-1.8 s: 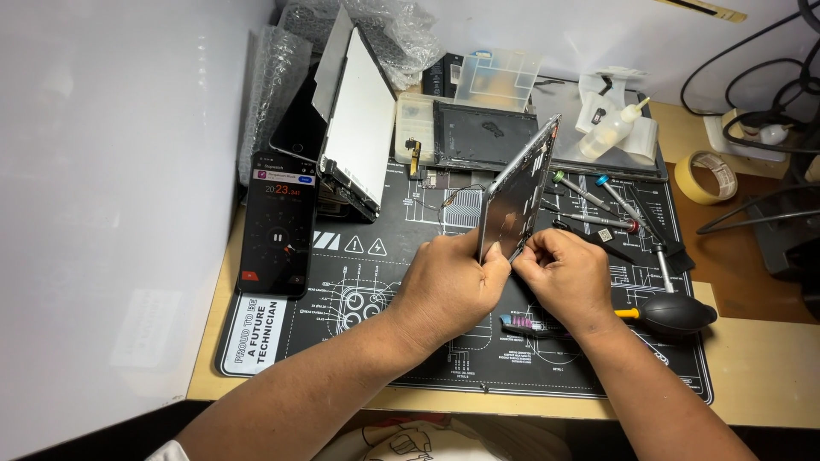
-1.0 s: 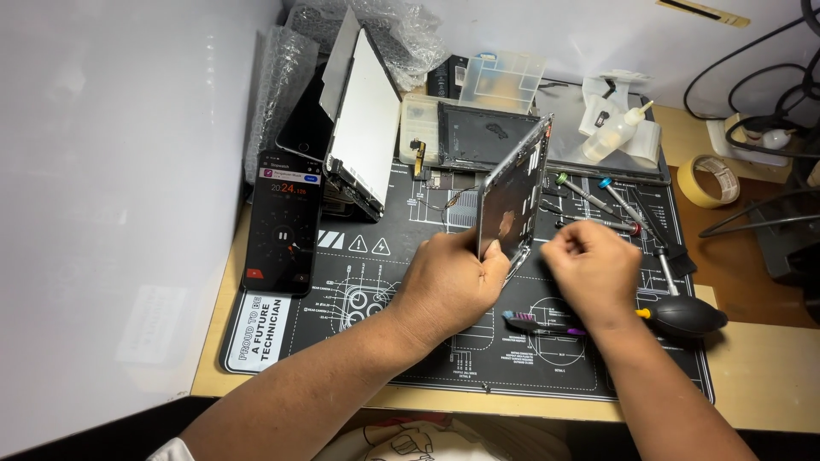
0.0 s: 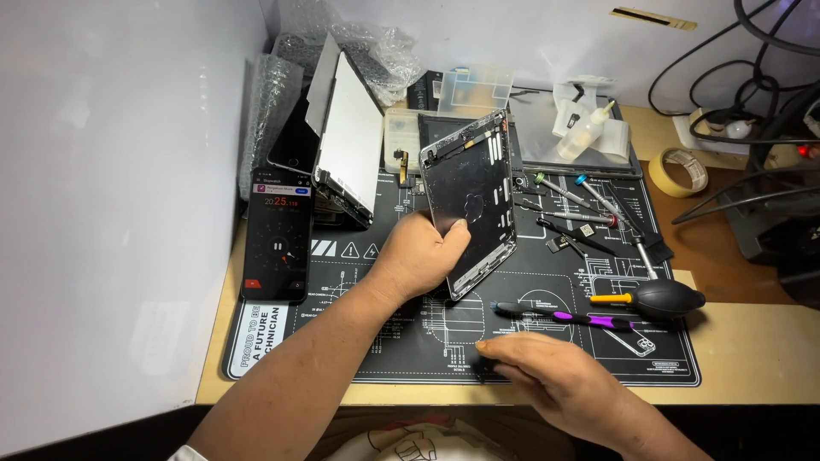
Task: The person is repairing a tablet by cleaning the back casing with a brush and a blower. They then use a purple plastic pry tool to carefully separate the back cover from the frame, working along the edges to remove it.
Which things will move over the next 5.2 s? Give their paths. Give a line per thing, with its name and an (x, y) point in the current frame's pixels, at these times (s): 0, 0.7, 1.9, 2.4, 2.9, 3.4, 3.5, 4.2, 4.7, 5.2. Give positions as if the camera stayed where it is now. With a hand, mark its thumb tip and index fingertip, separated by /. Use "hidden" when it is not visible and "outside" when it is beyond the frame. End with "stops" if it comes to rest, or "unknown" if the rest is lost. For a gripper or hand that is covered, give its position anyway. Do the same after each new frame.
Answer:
gray tablet back casing: (470, 205) (468, 204) (473, 203) (475, 209) (487, 216) (486, 230) (488, 231) (504, 234) (490, 181) (486, 193)
purple and black toothbrush: (571, 316) (571, 316) (571, 316) (577, 302) (599, 290) (557, 321) (560, 313) (526, 307) (576, 264) (551, 273)
left hand: (459, 227)/(434, 252) (458, 227)/(457, 246) (462, 228)/(432, 248) (467, 223)/(464, 209) (456, 198)/(473, 198) (458, 207)/(471, 214) (460, 206)/(472, 214) (473, 214)/(487, 216) (461, 208)/(465, 206) (460, 217)/(465, 205)
right hand: (506, 371)/(484, 351) (481, 439)/(466, 377) (478, 383)/(468, 359) (551, 302)/(554, 300) (580, 294)/(571, 271) (551, 332)/(521, 325) (550, 316)/(520, 300) (535, 319)/(497, 308) (577, 288)/(568, 252) (553, 285)/(528, 258)

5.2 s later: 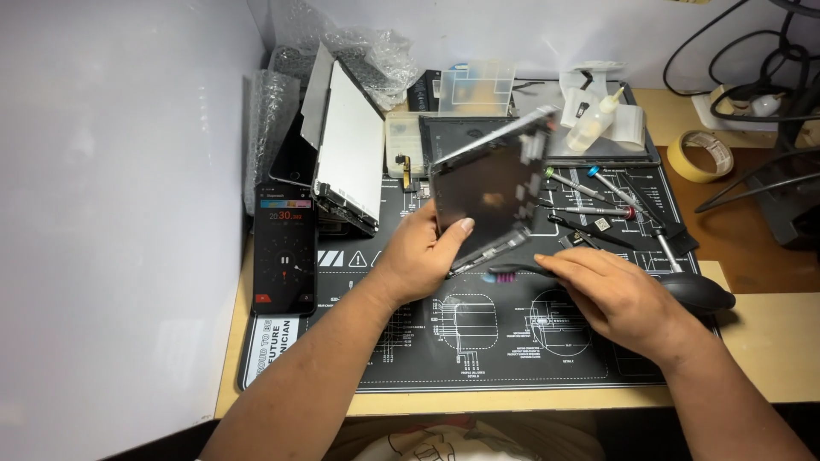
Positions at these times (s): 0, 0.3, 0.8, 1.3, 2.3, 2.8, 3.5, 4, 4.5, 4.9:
gray tablet back casing: (491, 195) (512, 208) (504, 207) (495, 203) (461, 164) (469, 155) (486, 204) (472, 340) (483, 318) (485, 317)
purple and black toothbrush: (564, 274) (539, 265) (549, 281) (543, 263) (533, 278) (572, 280) (604, 300) (604, 313) (630, 268) (584, 267)
left hand: (465, 222)/(470, 209) (477, 228)/(489, 213) (473, 220)/(486, 210) (461, 199)/(485, 210) (445, 197)/(439, 183) (437, 190)/(435, 220) (455, 197)/(450, 166) (484, 300)/(481, 255) (477, 248)/(488, 228) (484, 360)/(464, 341)
right hand: (567, 285)/(539, 259) (563, 283)/(534, 249) (555, 300)/(524, 278) (538, 288)/(511, 266) (526, 292)/(520, 264) (578, 306)/(568, 274) (607, 315)/(597, 285) (610, 326)/(589, 302) (614, 285)/(606, 262) (579, 281)/(579, 256)

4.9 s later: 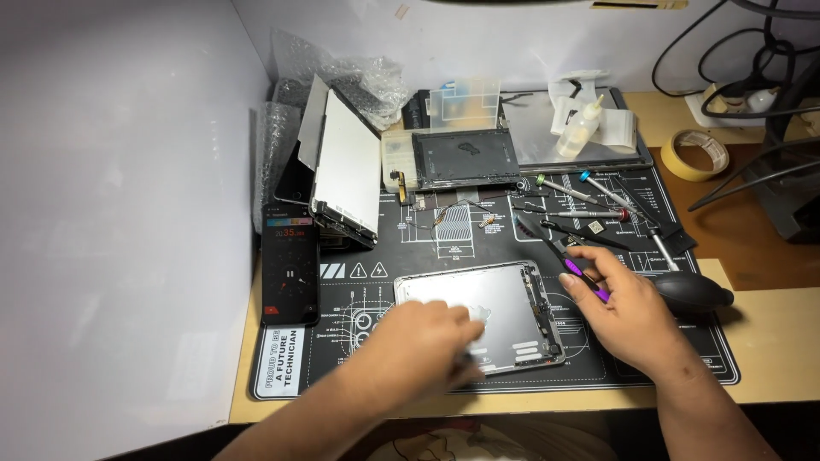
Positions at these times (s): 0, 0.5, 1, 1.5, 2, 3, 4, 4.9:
gray tablet back casing: (477, 319) (484, 306) (473, 309) (469, 304) (468, 305) (460, 312) (454, 320) (463, 348)
purple and black toothbrush: (571, 266) (593, 271) (524, 272) (591, 258) (584, 232) (493, 270) (504, 235) (561, 296)
left hand: (476, 360)/(457, 342) (473, 339)/(463, 335) (427, 307)/(433, 322) (447, 336)/(434, 316) (446, 346)/(429, 320) (444, 344)/(427, 331) (420, 331)/(432, 336) (424, 326)/(442, 334)
right hand: (569, 281)/(570, 257) (600, 288)/(596, 270) (531, 280)/(507, 269) (606, 263)/(577, 259) (601, 245)/(570, 236) (523, 268)/(485, 250) (508, 256)/(483, 232) (584, 315)/(565, 284)

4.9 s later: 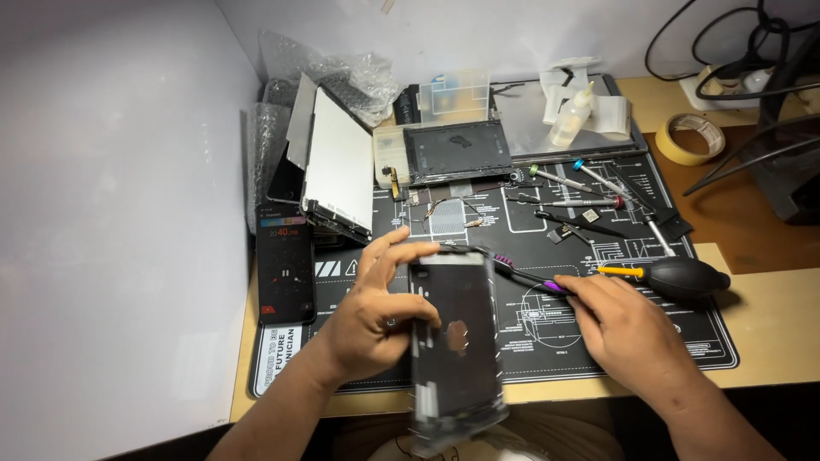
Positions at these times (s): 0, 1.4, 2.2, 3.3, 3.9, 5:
gray tablet back casing: (456, 343) (400, 276) (407, 259) (454, 284) (454, 285) (454, 300)
purple and black toothbrush: (557, 288) (528, 370) (512, 323) (616, 433) (574, 269) (590, 276)
thin black tweezers: (579, 224) (579, 224) (579, 224) (579, 224) (579, 224) (583, 203)
left hand: (418, 323)/(436, 329) (345, 212)/(344, 153) (399, 183)/(425, 148) (480, 231)/(494, 226) (443, 211)/(429, 222) (382, 254)/(406, 256)
right hand: (581, 306)/(560, 277) (547, 348)/(532, 352) (530, 369)/(489, 346) (649, 429)/(620, 426) (599, 291)/(595, 273) (611, 221)/(603, 203)

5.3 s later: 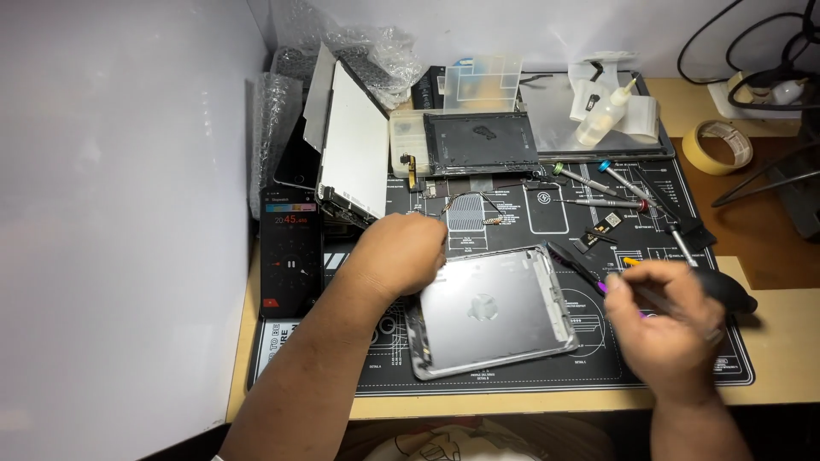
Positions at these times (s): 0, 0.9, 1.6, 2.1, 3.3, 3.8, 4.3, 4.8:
gray tablet back casing: (488, 311) (519, 295) stops
thin black tweezers: (656, 297) (552, 243) (535, 227) (528, 234) (528, 230) (528, 230) (526, 230) (519, 239)
left hand: (426, 250)/(425, 261) (471, 246)/(467, 256) (480, 252)/(486, 247) stops
right hand: (613, 277)/(628, 274) (562, 260)/(555, 231) (548, 244)/(533, 235) (544, 254)/(528, 244) (547, 259)/(528, 241) (548, 260)/(529, 239) (545, 263)/(528, 241) (537, 273)/(518, 250)

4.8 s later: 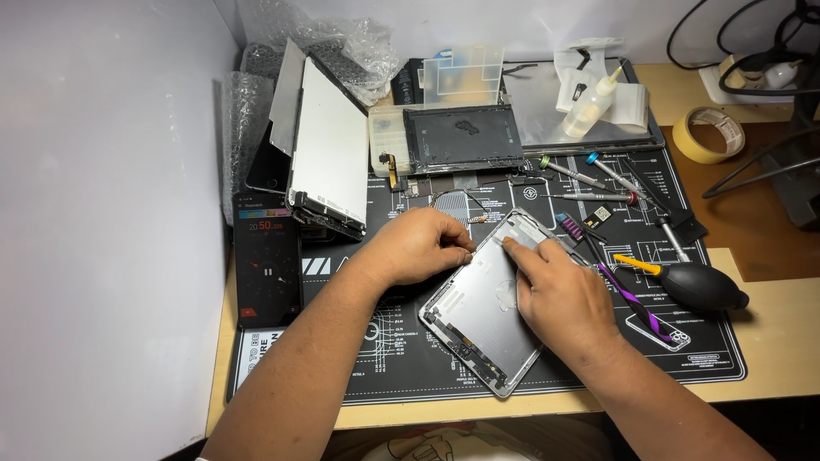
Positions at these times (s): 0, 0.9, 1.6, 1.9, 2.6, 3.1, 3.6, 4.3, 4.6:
thin black tweezers: (505, 241) (487, 259) (487, 261) (495, 256) (484, 264) (489, 261) (486, 262) (481, 269) (478, 272)
left hand: (464, 256)/(473, 251) (455, 268)/(472, 253) (455, 257)/(469, 250) (452, 249)/(472, 249) (450, 247)/(474, 247) (442, 248)/(477, 252) (453, 255)/(477, 251) stops
right hand: (525, 274)/(506, 251) (511, 292)/(494, 269) (507, 297)/(489, 270) (519, 290)/(502, 265) (509, 297)/(491, 271) (511, 297)/(497, 258) (512, 299)/(493, 260) (508, 302)/(485, 265) (507, 304)/(484, 267)

